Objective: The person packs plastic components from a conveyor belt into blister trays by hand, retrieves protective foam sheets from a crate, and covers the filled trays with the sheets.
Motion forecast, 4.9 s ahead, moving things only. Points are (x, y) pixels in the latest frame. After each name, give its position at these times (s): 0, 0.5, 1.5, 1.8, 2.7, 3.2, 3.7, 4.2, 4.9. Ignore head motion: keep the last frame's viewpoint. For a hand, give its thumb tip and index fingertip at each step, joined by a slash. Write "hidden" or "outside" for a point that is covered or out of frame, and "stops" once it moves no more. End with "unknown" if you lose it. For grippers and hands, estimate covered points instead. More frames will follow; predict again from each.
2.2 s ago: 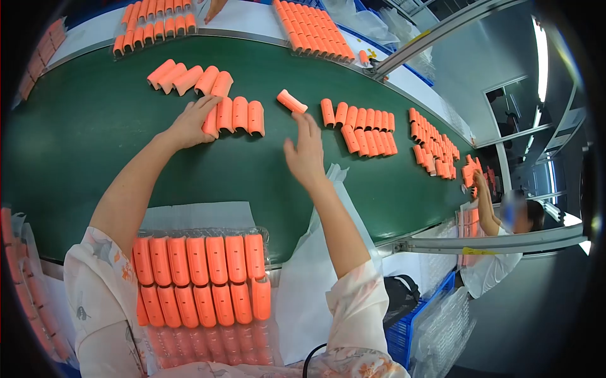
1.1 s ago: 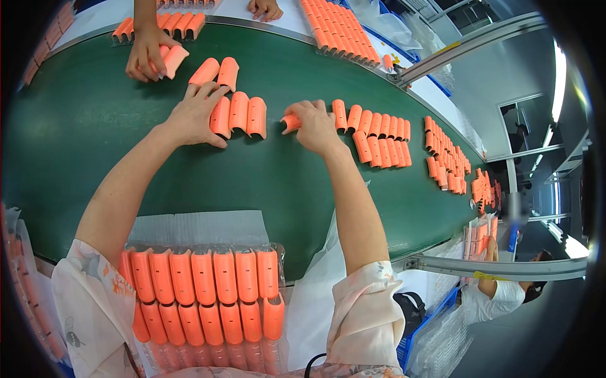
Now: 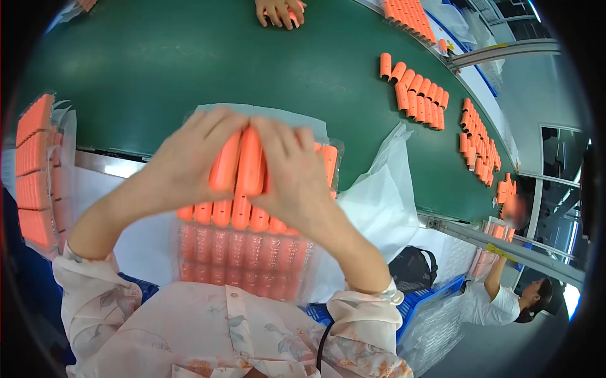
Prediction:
bunch of orange plastic shells: (238, 163) (226, 245) (275, 261) stops
bunch of orange plastic shells: (421, 108) (421, 108) (421, 108) (421, 108) (413, 107) (415, 126) (281, 299) (280, 297) (294, 299)
left hand: (231, 187)/(247, 122) (210, 275)/(210, 232) (227, 245)/(222, 208) (305, 183)/(325, 144) (400, 125)/(411, 91) (402, 140)/(420, 110) (272, 310)/(285, 287) (254, 320)/(260, 291) (280, 303)/(290, 280)
right hand: (252, 187)/(257, 121) (250, 266)/(263, 232) (317, 223)/(338, 201) (401, 171)/(420, 151) (413, 128)/(420, 93) (411, 150)/(426, 115) (290, 317)/(300, 284) (302, 318)/(319, 300) (364, 294)/(375, 287)

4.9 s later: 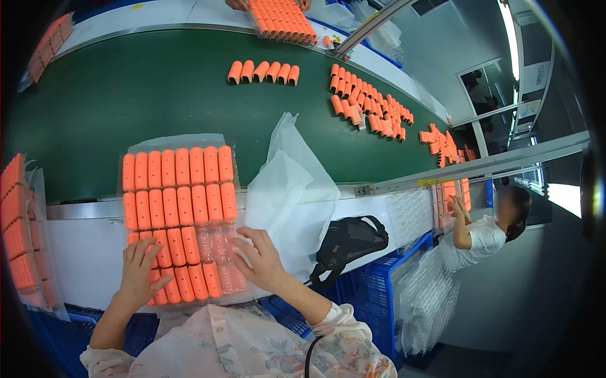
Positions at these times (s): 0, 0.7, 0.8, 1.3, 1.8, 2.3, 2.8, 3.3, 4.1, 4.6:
bunch of orange plastic shells: (264, 73) (261, 72) (255, 72) (251, 82) (253, 204) (246, 238) (251, 237) stops
orange plastic shell: hidden hidden hidden hidden hidden hidden (295, 250) (297, 273) (368, 204) (382, 215)
translucent white foam sheet: (292, 194) (292, 194) (292, 194) (292, 194) (292, 194) (292, 194) (292, 194) (292, 194) (292, 194) (308, 199)
left hand: (167, 275)/(159, 244) (240, 91)/(244, 56) (244, 91)/(248, 57) (250, 98)/(252, 69) (246, 222)/(246, 179) (242, 264)/(238, 226) (262, 271)/(266, 247) (255, 276)/(264, 253) (263, 285)/(278, 266) (303, 240)/(313, 214)
right hand: (236, 251)/(234, 235) (279, 86)/(287, 57) (270, 88)/(273, 58) (262, 96)/(263, 70) (272, 214)/(268, 174) (268, 253)/(266, 220) (291, 259)/(290, 236) (288, 270)/(291, 251) (373, 188)/(374, 180) (352, 195)/(366, 183)

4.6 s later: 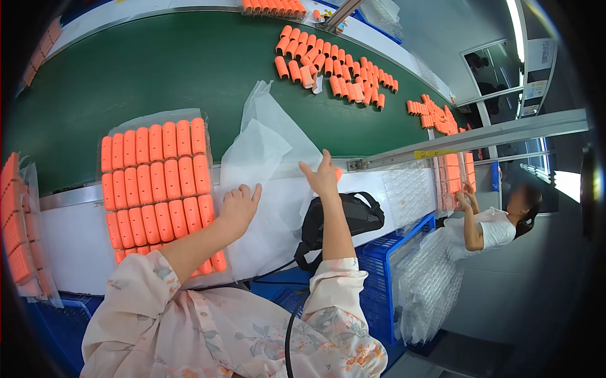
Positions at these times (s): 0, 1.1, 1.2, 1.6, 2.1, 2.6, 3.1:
translucent white foam sheet: (268, 175) (214, 204) (211, 200) (188, 198) (183, 196) (188, 200) (192, 198)
left hand: (246, 216)/(255, 188) (118, 224)/(115, 197) (117, 223)/(110, 193) (112, 230)/(110, 187) (146, 233)/(132, 206) (151, 240)/(142, 209) (122, 253)/(112, 238)
right hand: (309, 167)/(326, 153) (190, 237)/(161, 207) (190, 239)/(163, 209) (176, 230)/(150, 196) (155, 240)/(134, 215) (149, 251)/(142, 215) (197, 241)/(193, 219)

